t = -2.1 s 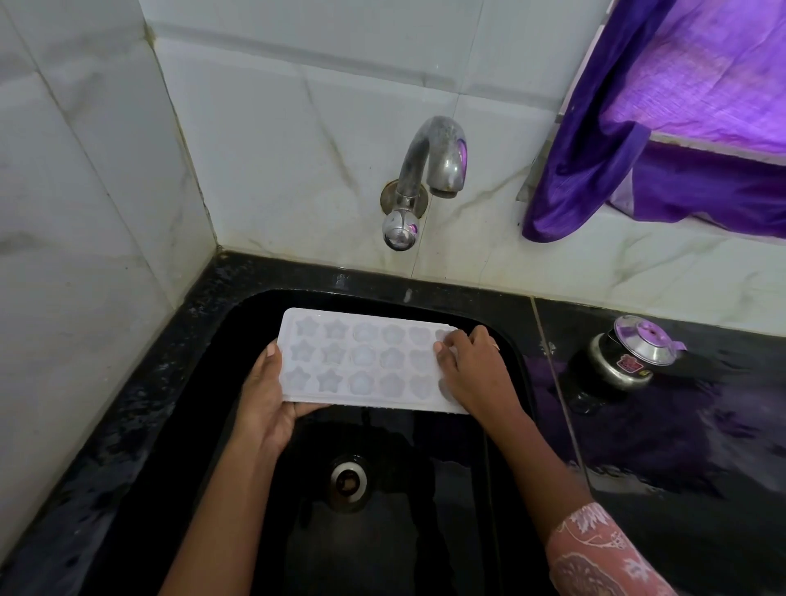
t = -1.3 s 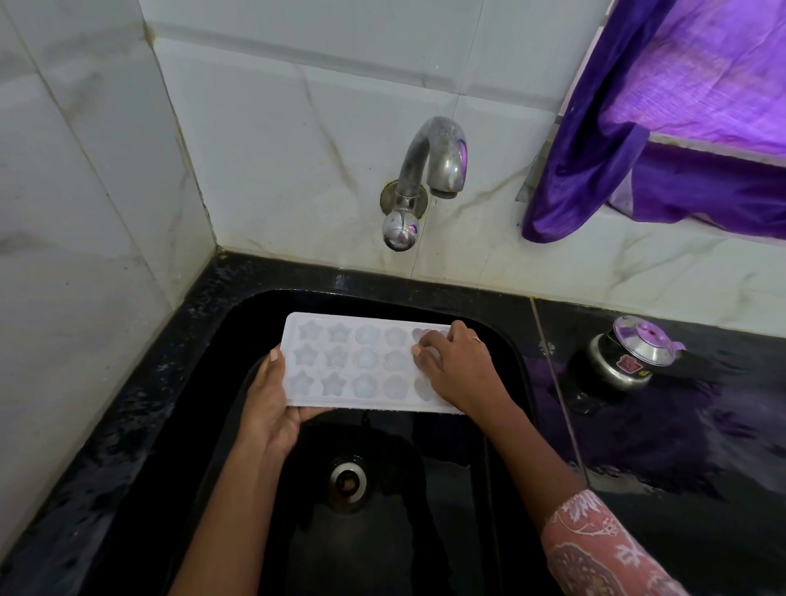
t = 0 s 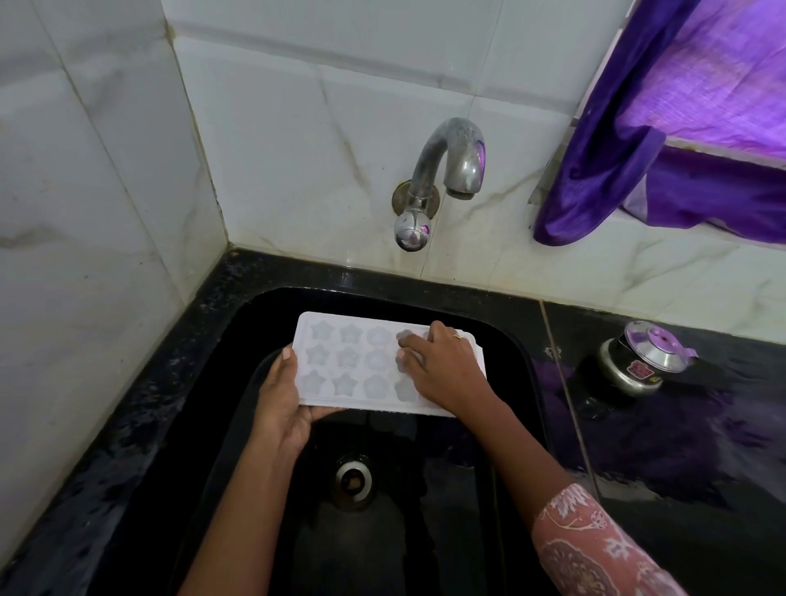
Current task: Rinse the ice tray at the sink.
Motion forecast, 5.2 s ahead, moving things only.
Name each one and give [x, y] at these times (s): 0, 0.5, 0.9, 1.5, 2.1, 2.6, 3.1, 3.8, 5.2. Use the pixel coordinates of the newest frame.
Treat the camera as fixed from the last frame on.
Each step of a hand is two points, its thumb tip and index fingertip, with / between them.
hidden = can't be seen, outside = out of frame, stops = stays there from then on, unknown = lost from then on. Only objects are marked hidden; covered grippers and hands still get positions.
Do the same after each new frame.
white ice cube tray: [391, 364] [393, 361] [394, 359] [397, 362] [400, 361] [403, 361] [406, 359] [407, 358] [385, 362]
left hand: [292, 344]/[312, 337] [295, 340]/[313, 333] [296, 337]/[318, 333] [300, 339]/[321, 334] [301, 339]/[321, 334] [303, 341]/[323, 337] [306, 339]/[326, 335] [309, 338]/[328, 334] [285, 345]/[304, 339]
right hand: [403, 346]/[397, 336] [402, 339]/[401, 331] [399, 331]/[394, 321] [384, 340]/[384, 332] [380, 332]/[383, 323] [349, 341]/[354, 322] [353, 333]/[356, 320] [332, 330]/[331, 315] [452, 367]/[458, 359]

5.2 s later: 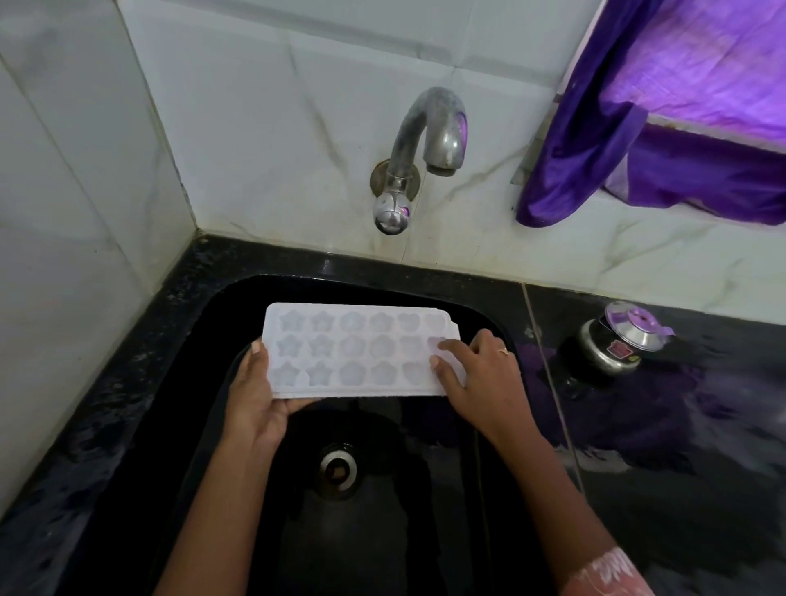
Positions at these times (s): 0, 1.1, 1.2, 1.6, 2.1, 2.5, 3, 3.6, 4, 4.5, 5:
left hand: [260, 336]/[281, 329] [253, 331]/[276, 327] [252, 331]/[274, 325] [257, 328]/[281, 322] [260, 329]/[284, 322] [260, 328]/[282, 323] [265, 326]/[288, 321] [266, 332]/[289, 326] [266, 330]/[288, 324] [272, 328]/[296, 323] [273, 325]/[298, 321]
right hand: [436, 353]/[442, 345] [425, 355]/[425, 340] [427, 357]/[427, 347] [407, 355]/[407, 334] [408, 351]/[411, 344] [403, 353]/[403, 340] [389, 351]/[388, 332] [385, 354]/[389, 345] [377, 355]/[380, 342] [356, 356]/[358, 335] [358, 348]/[365, 337]

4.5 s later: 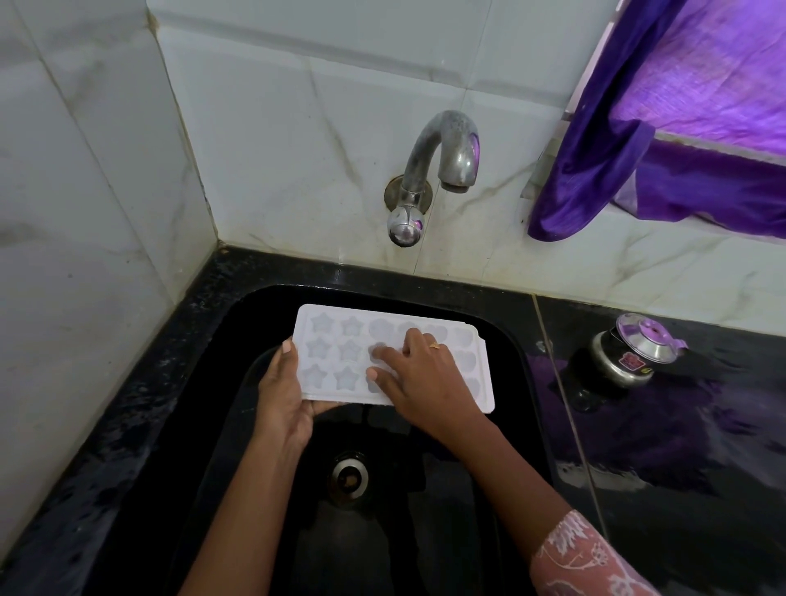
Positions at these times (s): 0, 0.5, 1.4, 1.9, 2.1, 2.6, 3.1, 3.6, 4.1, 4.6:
right hand: [370, 363]/[372, 344] [372, 356]/[378, 346] [345, 354]/[347, 337] [343, 354]/[347, 336] [342, 357]/[344, 338] [322, 353]/[320, 337] [328, 345]/[318, 335] [375, 352]/[365, 320] [468, 392]/[464, 379] [462, 398]/[461, 390]

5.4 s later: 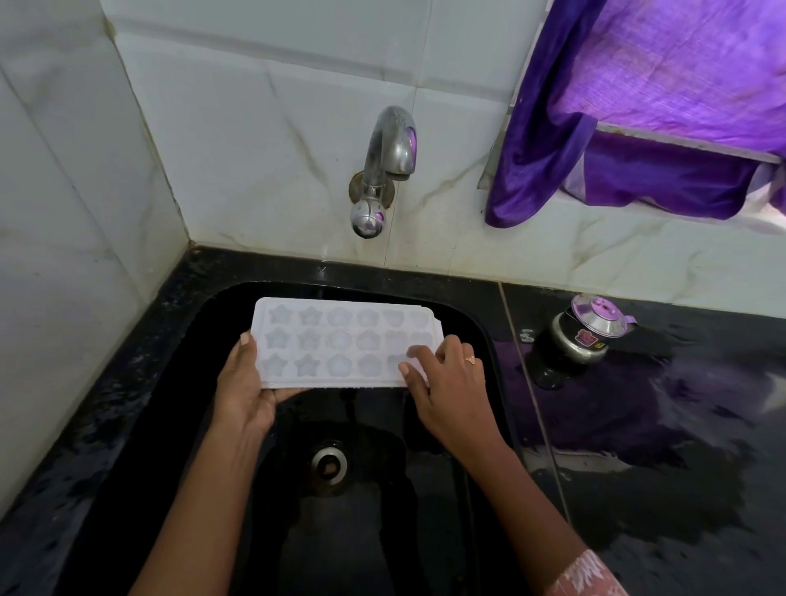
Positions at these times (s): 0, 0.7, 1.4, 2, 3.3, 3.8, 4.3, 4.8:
left hand: [248, 329]/[267, 324] [246, 332]/[268, 325] [251, 334]/[272, 330] [253, 330]/[276, 325] [259, 334]/[282, 329] [259, 338]/[283, 333] stops
right hand: [407, 360]/[411, 354] [389, 368]/[390, 355] [366, 376]/[364, 356] [360, 377]/[366, 358] [341, 380]/[351, 369] [341, 384]/[348, 373] [310, 395]/[314, 371] [303, 390]/[313, 373]

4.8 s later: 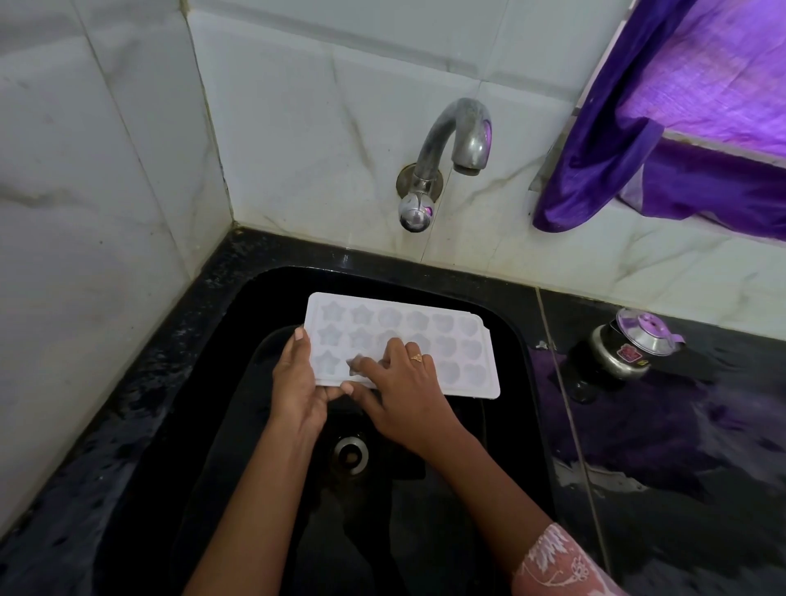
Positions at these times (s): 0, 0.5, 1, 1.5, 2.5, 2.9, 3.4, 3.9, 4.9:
white ice cube tray: [402, 345] [405, 343] [402, 342] [406, 349] [399, 357] [402, 360] [407, 363] [414, 375] [583, 453]
left hand: [301, 324]/[323, 323] [307, 325]/[329, 322] [307, 327]/[327, 322] [310, 330]/[333, 327] [311, 343]/[323, 344] [313, 351]/[320, 340] [319, 361]/[323, 351] [326, 382]/[325, 378] [488, 431]/[480, 403]
right hand: [345, 379]/[352, 363] [338, 365]/[334, 350] [325, 369]/[335, 364] [322, 375]/[326, 363] [484, 368]/[483, 343] [486, 374]/[493, 350] [490, 381]/[499, 367] [499, 385]/[504, 380] [666, 460]/[662, 435]

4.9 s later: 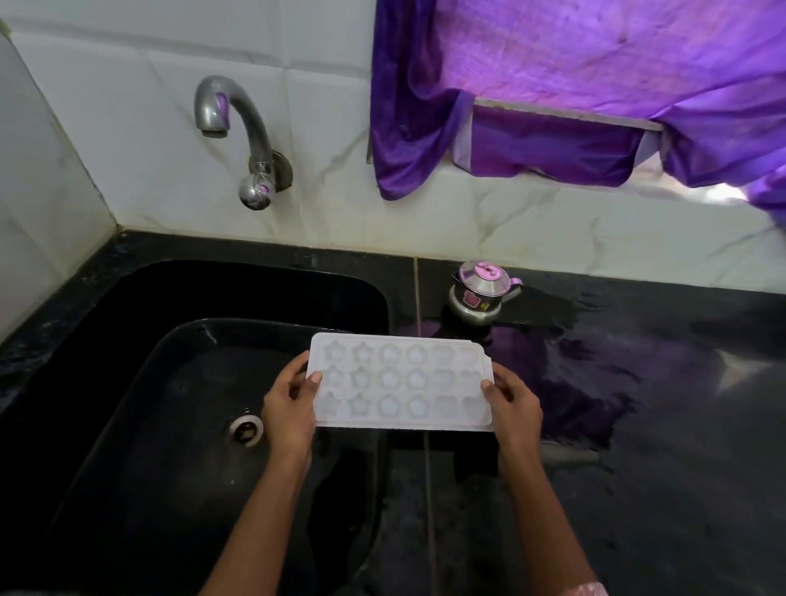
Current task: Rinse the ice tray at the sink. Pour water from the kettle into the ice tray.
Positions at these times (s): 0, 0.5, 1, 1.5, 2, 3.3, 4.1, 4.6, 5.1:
white ice cube tray: [402, 382] [470, 396] stops
small steel kettle with pink lid: [481, 292] [481, 292] [481, 292] [481, 292] [480, 291] [588, 353] [598, 374] [597, 377] [589, 369]
left hand: [317, 373]/[312, 350] [389, 387]/[379, 369] [390, 384]/[381, 368] [441, 322]/[428, 297] [479, 296]/[450, 274] [577, 366]/[552, 320] [596, 419]/[577, 364] [593, 420]/[583, 368] [574, 410]/[556, 355]
right hand: [486, 382]/[488, 362] [550, 394]/[543, 379] [547, 391]/[542, 383] [524, 333]/[518, 322] [509, 284]/[524, 274] [643, 336]/[639, 342] [644, 345]/[647, 350] [643, 348]/[649, 355] [639, 345]/[642, 349]

